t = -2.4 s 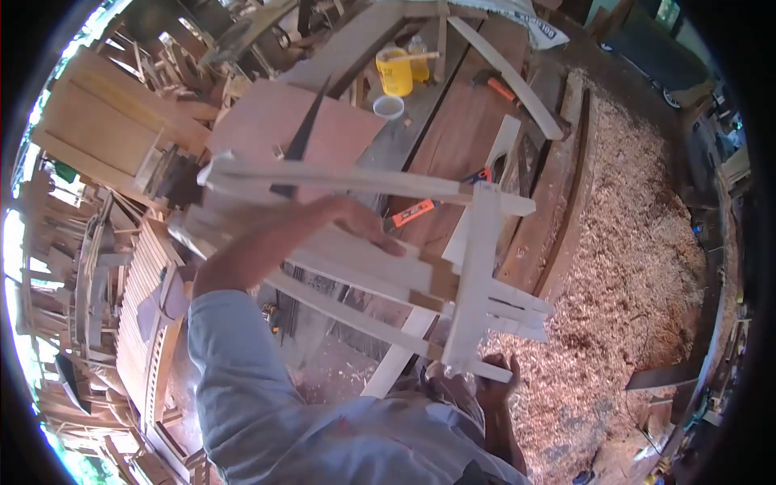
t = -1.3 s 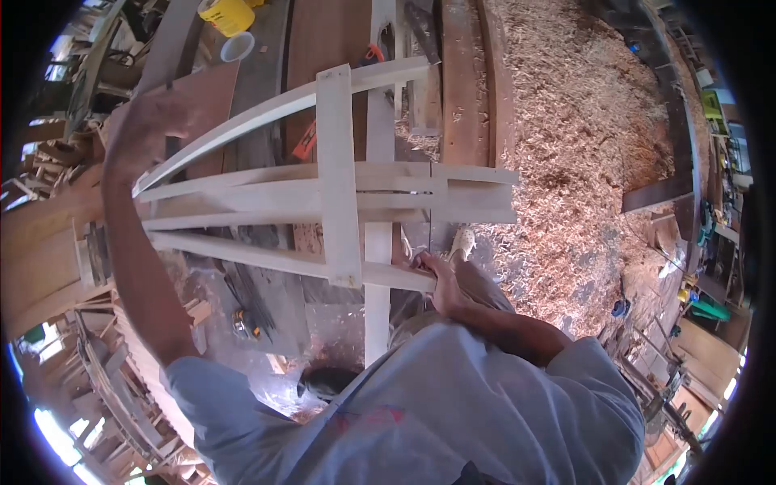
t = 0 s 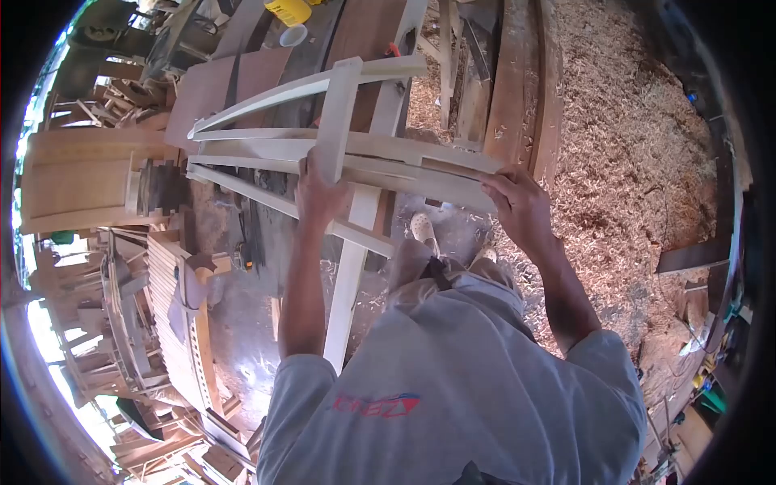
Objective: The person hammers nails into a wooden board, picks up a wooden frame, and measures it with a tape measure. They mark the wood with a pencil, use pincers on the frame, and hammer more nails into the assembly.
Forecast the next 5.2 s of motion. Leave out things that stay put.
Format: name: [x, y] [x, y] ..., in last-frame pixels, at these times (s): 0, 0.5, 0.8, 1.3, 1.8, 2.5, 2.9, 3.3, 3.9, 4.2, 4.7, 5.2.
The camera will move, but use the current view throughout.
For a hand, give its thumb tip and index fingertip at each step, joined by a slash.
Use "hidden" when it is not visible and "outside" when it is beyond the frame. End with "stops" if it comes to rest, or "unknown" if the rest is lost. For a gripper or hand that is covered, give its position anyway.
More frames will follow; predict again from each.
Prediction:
black and orange tape measure: [242, 257] [242, 257] [242, 257] [242, 257] [242, 257] [249, 296] [301, 174] [435, 185] [386, 205] [396, 195] [326, 276] [330, 283]
yellow pencil: hidden hidden hidden hidden hidden hidden hidden [470, 147] [430, 191] [437, 143] [353, 44] [357, 49]
left hand: [347, 179]/[318, 147] [346, 192]/[306, 162] [343, 185]/[301, 161] [341, 179]/[317, 158] [264, 204]/[242, 210] [230, 301]/[235, 292] [276, 206]/[284, 172] [409, 194]/[427, 185] [429, 215]/[377, 184] [421, 183]/[382, 189] [329, 265]/[320, 271] [329, 267]/[322, 274]
right hand: [492, 186]/[488, 176] [486, 134]/[491, 132] [443, 195]/[456, 161] [453, 194]/[463, 158] [418, 40]/[417, 35] unknown

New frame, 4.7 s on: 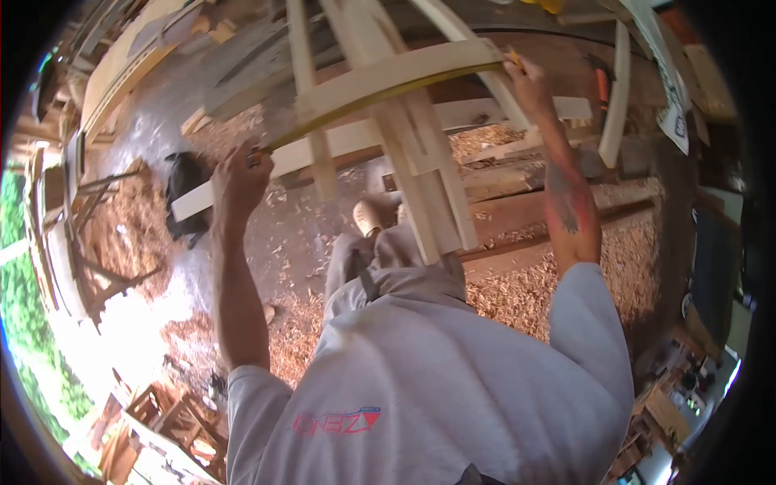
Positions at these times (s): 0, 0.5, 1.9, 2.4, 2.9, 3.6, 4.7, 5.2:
yellow pencil: [515, 59] [512, 65] [510, 65] [511, 63] [513, 63] [510, 65] [478, 110] [458, 92]
right hand: [505, 58]/[505, 49] [506, 64]/[505, 51] [503, 61]/[502, 50] [501, 60]/[501, 50] [505, 60]/[504, 47] [505, 61]/[506, 44] [454, 90]/[449, 103] [441, 92]/[434, 89]

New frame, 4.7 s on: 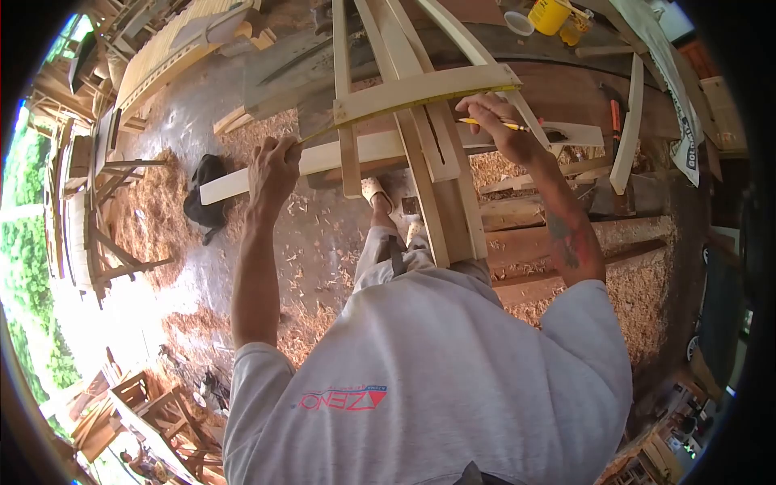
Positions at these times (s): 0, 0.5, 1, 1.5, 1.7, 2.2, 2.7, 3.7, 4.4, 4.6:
black and orange tape measure: [284, 152] [283, 151] [282, 153] [283, 153] [283, 154] [281, 155] [277, 151] [253, 179] [259, 165] [272, 157]
yellow pencil: [492, 124] [477, 111] [470, 113] [468, 112] [467, 111] [468, 111] [473, 109] [468, 108] [464, 109] [479, 108]
left hand: [298, 143]/[295, 137] [297, 144]/[296, 139] [297, 144]/[294, 139] [297, 144]/[293, 141] [297, 143]/[291, 138] [296, 146]/[292, 143] [292, 140]/[289, 137] [260, 147]/[258, 147] [270, 131]/[267, 135] [286, 118]/[286, 130]
right hand: [472, 104]/[468, 117] [461, 110]/[455, 107] [448, 110]/[448, 105] [448, 107]/[449, 104] [448, 106]/[450, 104] [448, 106]/[447, 102] [452, 106]/[453, 104] [448, 104]/[450, 102] [446, 103]/[449, 103] [458, 101]/[459, 101]

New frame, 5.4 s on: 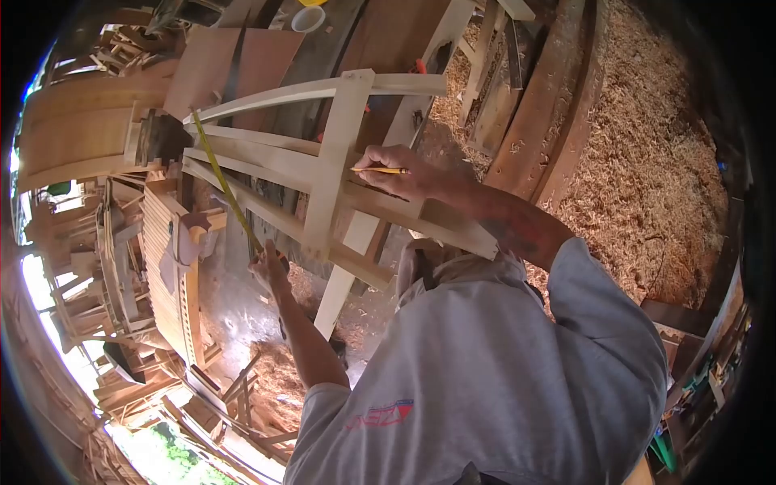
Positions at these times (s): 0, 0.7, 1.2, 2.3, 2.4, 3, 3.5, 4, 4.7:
black and orange tape measure: [274, 262] [273, 255] [250, 262] [262, 243] stops
yellow pencil: [381, 170] [380, 170] [415, 123] [412, 225] [452, 179] hidden hidden outside [461, 172]
orange and black claw hammer: outside outside outside outside outside outside outside outside [505, 166]
thin metal wire: hidden hidden hidden hidden hidden hidden hidden [304, 207] [292, 271]
left hand: [269, 237]/[259, 252] [283, 232]/[261, 250] [258, 239]/[239, 254] [205, 231]/[201, 194] [208, 261]/[196, 226] [340, 379]/[328, 370] [320, 270]/[318, 262] [330, 197]/[328, 180] [334, 256]/[327, 238]
right hand: [365, 174]/[362, 169] [367, 172]/[363, 168] [391, 111]/[385, 106] [388, 236]/[375, 222] [410, 169]/[399, 156] outside outside [404, 9]/outside [464, 181]/[467, 164]

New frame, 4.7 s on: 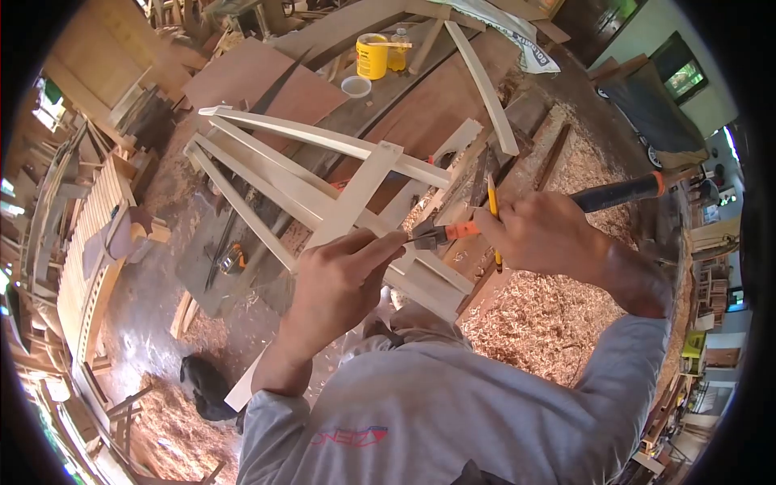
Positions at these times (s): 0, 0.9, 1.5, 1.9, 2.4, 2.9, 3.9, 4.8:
yellow pencil: [495, 218] [509, 233] [483, 255] [474, 297] hidden hidden hidden hidden
orange and black claw hammer: [521, 218] [539, 245] [512, 264] [493, 309] [508, 325] [502, 325] [475, 307] [428, 333]
thin metal wire: [346, 258] [314, 280] [337, 289] [349, 290] [361, 265] [366, 259] [340, 268] [298, 328]
left hand: [390, 256]/[402, 234] [414, 250]/[432, 232] [403, 279]/[419, 247] [421, 292]/[434, 271] [437, 288]/[444, 272] [428, 262]/[447, 249] [396, 242]/[420, 221] [349, 307]/[360, 278]
right hand: [495, 224]/[500, 214] [510, 247]/[515, 238] [488, 268]/[486, 253] [459, 306]/[471, 295] [465, 316]/[471, 319] [457, 309]/[458, 309] [437, 288]/[434, 277] [403, 324]/[403, 316]

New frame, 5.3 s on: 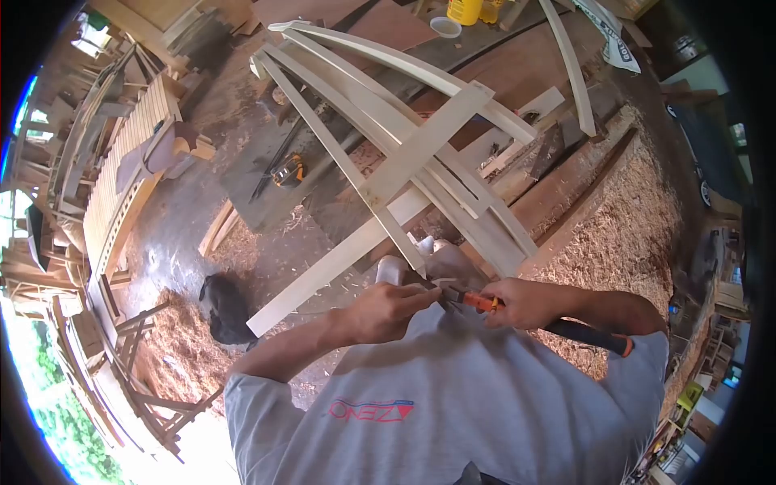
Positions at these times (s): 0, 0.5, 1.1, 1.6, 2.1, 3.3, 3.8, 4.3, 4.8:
orange and black claw hammer: [524, 315] [525, 270] [517, 284] [509, 278] [489, 283] [481, 276] [497, 277] [539, 261] [527, 271]
thin metal wire: [370, 293] [374, 246] hidden hidden hidden [366, 249] [395, 234] hidden hidden
left hand: [404, 304]/[437, 286] [440, 220]/[462, 200] [439, 221]/[461, 206] [442, 220]/[460, 201] [451, 214]/[456, 205] [429, 211]/[443, 194] [450, 220]/[473, 202] [410, 199]/[418, 190] [400, 197]/[408, 189]
right hand: [485, 320]/[487, 307] [487, 257]/[486, 253] [484, 265]/[488, 266] [476, 263]/[480, 265] [461, 259]/[474, 266] [449, 260]/[454, 262] [471, 262]/[476, 265] [534, 230]/[522, 225] [517, 247]/[496, 249]

